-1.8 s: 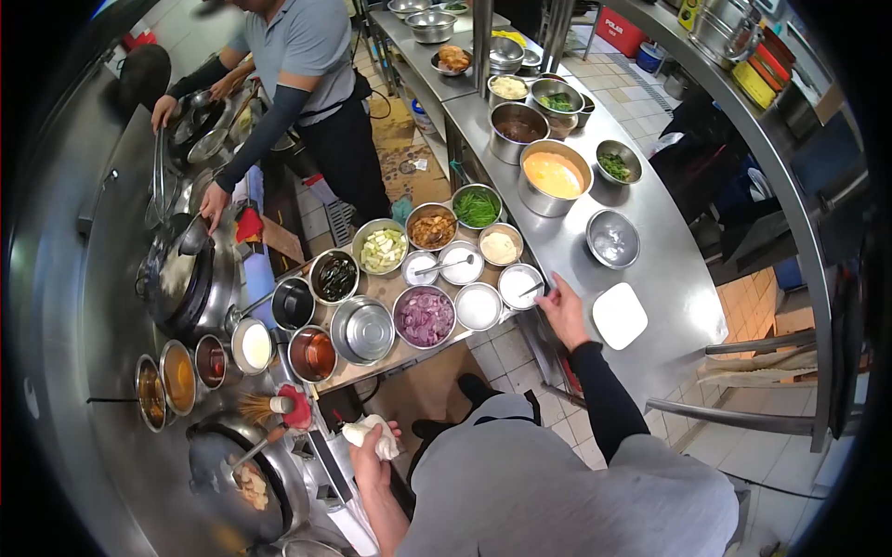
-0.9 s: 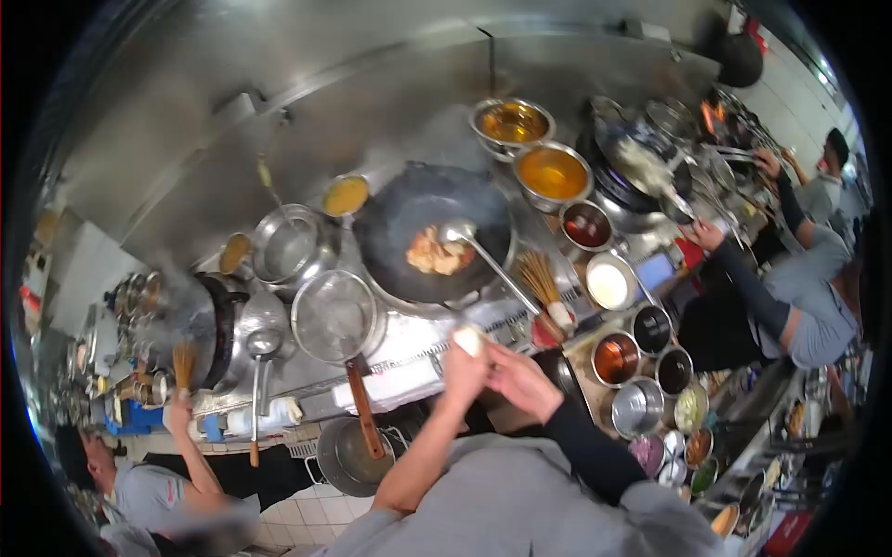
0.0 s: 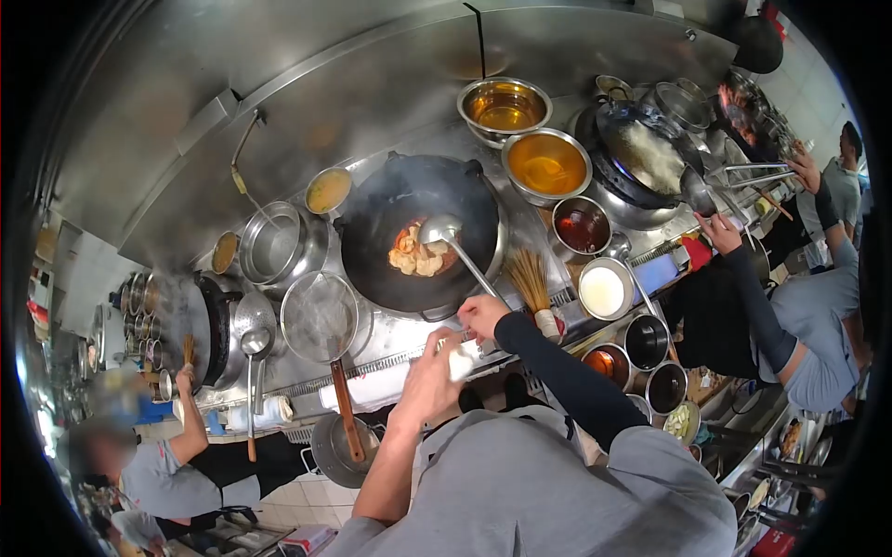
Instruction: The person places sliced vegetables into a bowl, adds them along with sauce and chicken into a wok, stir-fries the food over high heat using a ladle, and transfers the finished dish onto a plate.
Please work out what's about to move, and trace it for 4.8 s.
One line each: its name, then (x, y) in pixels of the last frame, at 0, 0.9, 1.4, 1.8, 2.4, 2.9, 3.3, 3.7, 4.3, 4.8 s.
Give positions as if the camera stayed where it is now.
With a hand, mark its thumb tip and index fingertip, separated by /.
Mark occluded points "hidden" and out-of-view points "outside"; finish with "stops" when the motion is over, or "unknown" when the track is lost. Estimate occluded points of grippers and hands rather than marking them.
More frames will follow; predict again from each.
folded white cloth: (459, 362) (495, 371) (416, 397) (413, 397) (424, 325) (425, 343) (438, 379) (423, 333) (418, 319) (368, 374)
black wok: (421, 234) (421, 234) (421, 234) (421, 234) (416, 234) (420, 261) (423, 274) (417, 245) (415, 235) (416, 236)
long-handled steel ladle: (464, 259) (465, 258) (499, 238) (553, 204) (469, 236) (464, 327) (462, 281) (459, 300) (506, 260) (595, 271)
chicken and vegetable stir-fry: (418, 251) (418, 251) (418, 251) (418, 251) (424, 249) (416, 272) (404, 216) (418, 249) (421, 237) (419, 239)
left hand: (461, 378)/(463, 340) (507, 381)/(499, 351) (415, 385)/(428, 384) (409, 382)/(418, 382) (414, 303)/(434, 317) (431, 331)/(434, 333) (449, 370)/(450, 372) (430, 328)/(432, 331) (420, 306)/(427, 311) (381, 374)/(364, 365)
right hand: (462, 316)/(459, 317) (500, 304)/(498, 300) (515, 318)/(514, 319) (556, 261)/(555, 262) (479, 325)/(481, 316) (527, 405)/(522, 378) (503, 364)/(507, 337) (504, 366)/(504, 340) (525, 354)/(512, 344) (589, 331)/(587, 333)

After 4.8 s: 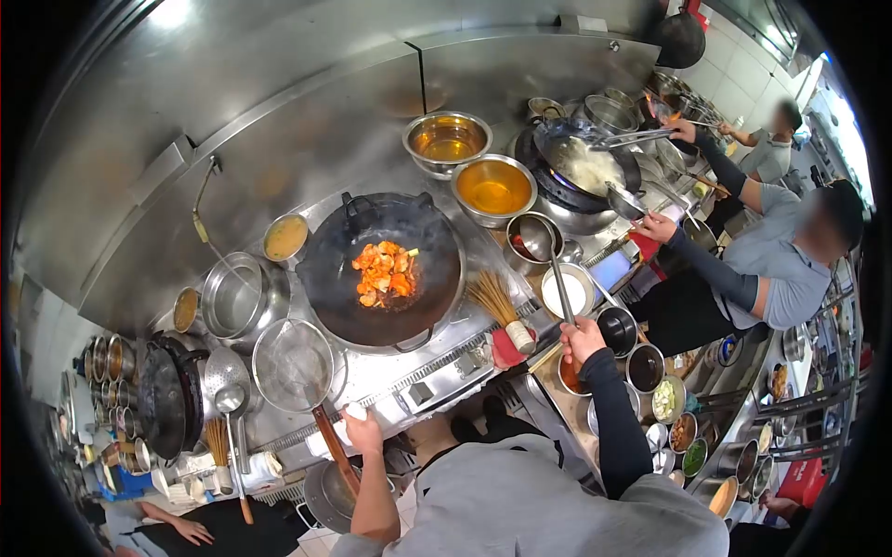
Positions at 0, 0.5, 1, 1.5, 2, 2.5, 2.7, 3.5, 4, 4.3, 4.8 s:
folded white cloth: (354, 414) (353, 414) (384, 399) (402, 351) (426, 404) (423, 395) (409, 392) (396, 349) (396, 348) (395, 348) (425, 386)
black wok: (381, 269) (381, 269) (381, 269) (381, 273) (393, 304) (393, 303) (391, 317) (375, 270) (377, 270) (379, 270) (390, 290)
long-handled steel ladle: (556, 274) (561, 261) (434, 254) (433, 306) (428, 302) (424, 311) (430, 331) (426, 296) (418, 286) (419, 311) (438, 305)
chicken and vegetable stir-fry: (385, 273) (385, 273) (385, 273) (386, 307) (372, 254) (370, 256) (380, 290) (375, 277) (376, 287) (375, 289) (375, 262)
left hand: (367, 412)/(349, 406) (367, 412)/(347, 407) (372, 377)/(377, 381) (406, 341)/(407, 343) (437, 397)/(439, 399) (430, 388)/(433, 390) (416, 381)/(419, 384) (402, 338)/(406, 342) (404, 339)/(407, 341) (405, 340)/(406, 342) (434, 381)/(435, 382)
right hand: (565, 326)/(562, 329) (587, 319)/(572, 316) (446, 303)/(454, 305) (496, 369)/(492, 347) (490, 361)/(488, 338) (481, 368)/(477, 342) (510, 390)/(501, 361) (464, 357)/(466, 339) (456, 334)/(459, 314) (482, 361)/(474, 335) (503, 349)/(495, 329)

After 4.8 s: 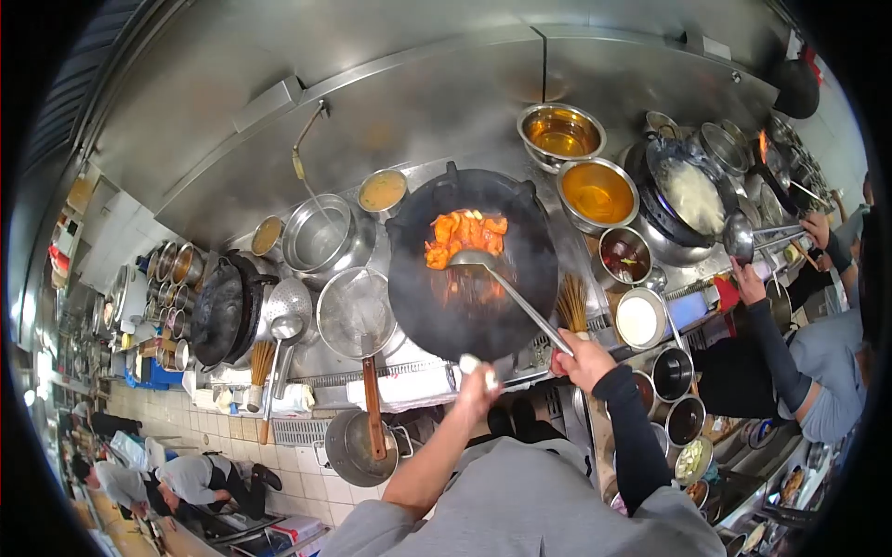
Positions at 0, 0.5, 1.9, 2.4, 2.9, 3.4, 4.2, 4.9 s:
folded white cloth: (478, 369) (472, 352) (425, 397) (419, 515) outside outside outside outside
black wok: (472, 267) (474, 257) (466, 340) (509, 527) outside outside stops
long-handled steel ladle: (514, 295) (511, 294) (495, 397) outside outside outside outside outside
chicken and vegetable stir-fry: (466, 237) (467, 246) (470, 347) (526, 538) outside outside outside outside
left hand: (488, 366)/(488, 368) (480, 344)/(481, 346) (438, 398)/(441, 399) (428, 522)/(433, 520) outside outside outside outside
right hand: (563, 357)/(561, 335) (565, 356)/(561, 331) (496, 462)/(487, 447) outside outside outside outside outside

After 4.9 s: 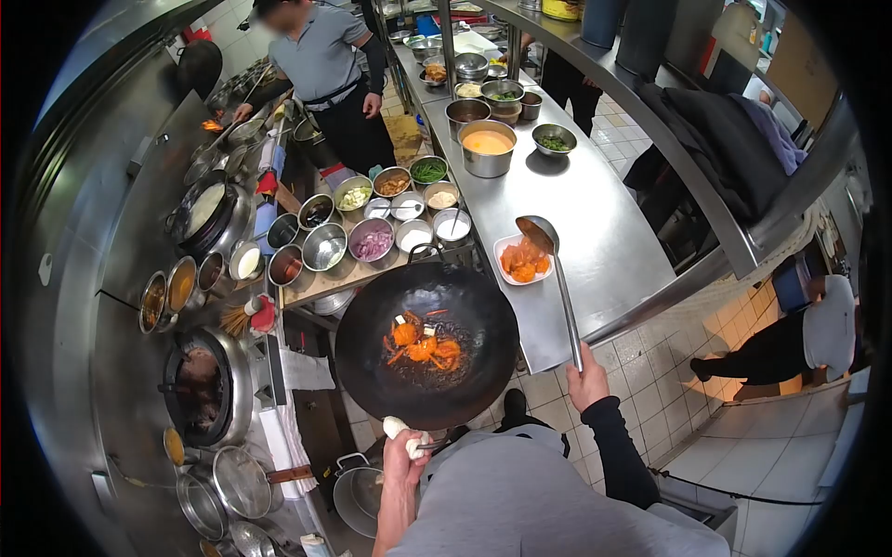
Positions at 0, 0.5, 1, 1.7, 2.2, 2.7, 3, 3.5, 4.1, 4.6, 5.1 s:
folded white cloth: (404, 436) (407, 438) (406, 443) (382, 447) (385, 456) (394, 455) (405, 428) (407, 440) (400, 439) (394, 434) (388, 433)
black wok: (426, 345) (432, 348) (431, 354) (414, 364) (390, 385) (403, 370) (431, 333) (433, 350) (424, 351) (423, 347) (401, 344)
long-handled steel ladle: (563, 281) (566, 286) (568, 290) (461, 317) (438, 408) (450, 396) (520, 333) (553, 290) (571, 290) (578, 290) (480, 339)
chicken and vegetable stir-fry: (422, 345) (426, 345) (426, 348) (414, 353) (396, 402) (398, 376) (458, 284) (523, 254) stops
left hand: (414, 433)/(419, 432) (418, 436)/(421, 434) (417, 439)/(421, 437) (395, 446)/(397, 445) (395, 451)/(397, 452) (407, 451)/(406, 449) (417, 424)/(420, 423) (418, 437)/(420, 434) (410, 436)/(414, 437) (407, 432)/(409, 430) (401, 430)/(402, 428)
right hand: (572, 367)/(581, 341) (571, 379)/(581, 352) (579, 380)/(588, 352) (528, 368)/(523, 346) (507, 432)/(503, 435) (519, 436)/(516, 439) (575, 412)/(561, 400) (554, 370)/(557, 353) (573, 369)/(577, 352) (575, 370)/(575, 355) (526, 409)/(525, 385)

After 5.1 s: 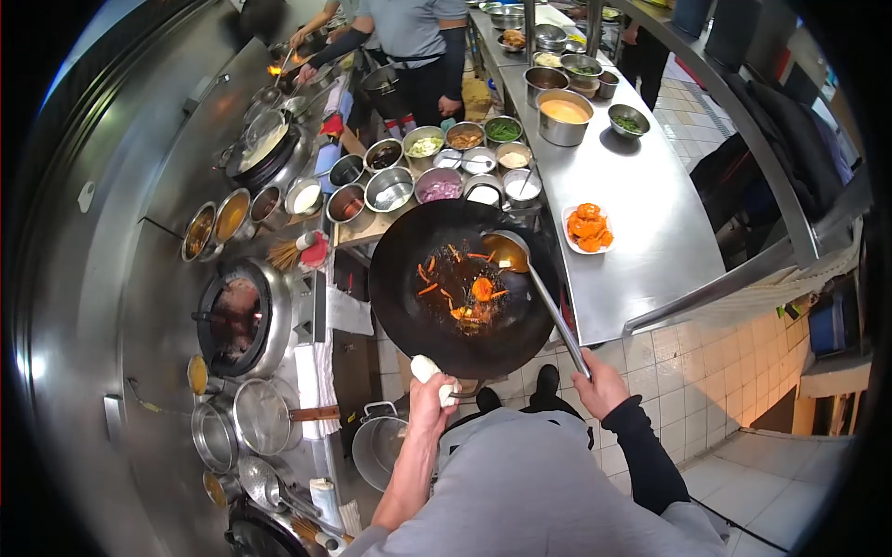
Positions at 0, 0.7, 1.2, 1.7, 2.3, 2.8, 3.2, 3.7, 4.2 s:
folded white cloth: (433, 379) (406, 427) (404, 413) (401, 407) (402, 417) (394, 412) (403, 415) stops
black wok: (464, 288) (421, 343) (411, 331) (417, 327) (413, 339) (400, 333) (408, 340) (407, 335) (417, 343)
long-handled steel ladle: (545, 295) (439, 375) (467, 315) (476, 309) (432, 365) (462, 326) (438, 357) (453, 327) (443, 359)
left hand: (448, 378)/(448, 376) (422, 423)/(420, 423) (420, 409)/(418, 409) (415, 403)/(414, 401) (416, 410)/(415, 412) (409, 407)/(405, 406) (417, 411)/(413, 411) stops
right hand: (578, 375)/(581, 351) (522, 413)/(505, 414) (495, 375)/(499, 371) (514, 360)/(511, 342) (499, 396)/(485, 401) (502, 383)/(505, 378) (518, 395)/(500, 398) (489, 378)/(492, 379) (519, 397)/(504, 400)

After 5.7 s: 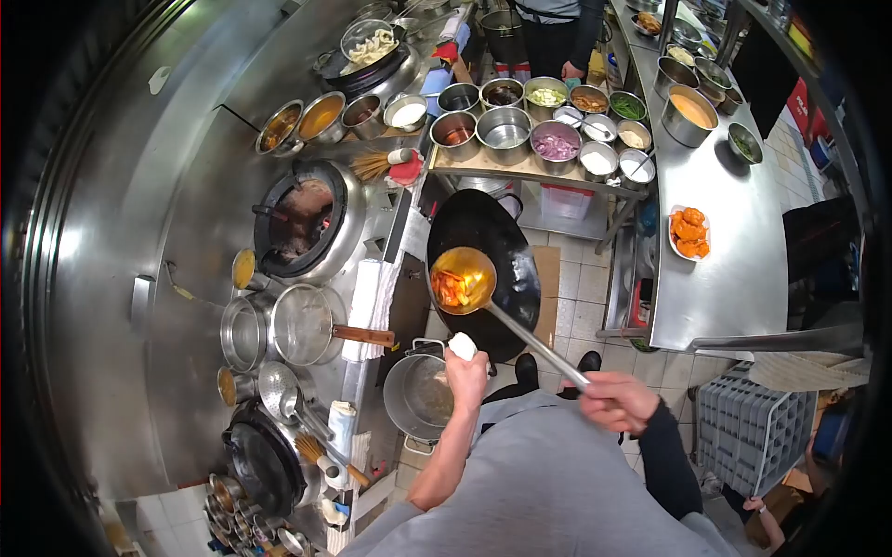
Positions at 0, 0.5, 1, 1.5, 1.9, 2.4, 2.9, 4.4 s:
folded white cloth: (463, 348) (457, 364) (476, 360) (480, 359) (479, 362) (477, 360) (474, 359) (450, 361)
black wok: (485, 277) (493, 283) (536, 284) (539, 288) (534, 290) (534, 290) (535, 290) (481, 254)
long-handled steel ladle: (516, 327) (569, 312) (692, 299) (736, 275) (735, 276) (740, 277) (729, 281) (559, 260)
left hand: (478, 356)/(464, 348) (474, 365)/(467, 362) (487, 356)/(489, 360) (491, 358)/(491, 361) (490, 360)/(491, 364) (489, 359)/(488, 362) (486, 358)/(486, 362) (455, 352)/(462, 352)
right hand: (593, 391)/(586, 396) (600, 375)/(605, 380) (692, 388)/(687, 380) (719, 359)/(724, 348) (719, 352)/(725, 339) (717, 352)/(725, 338) (704, 364)/(720, 348) (622, 341)/(603, 333)

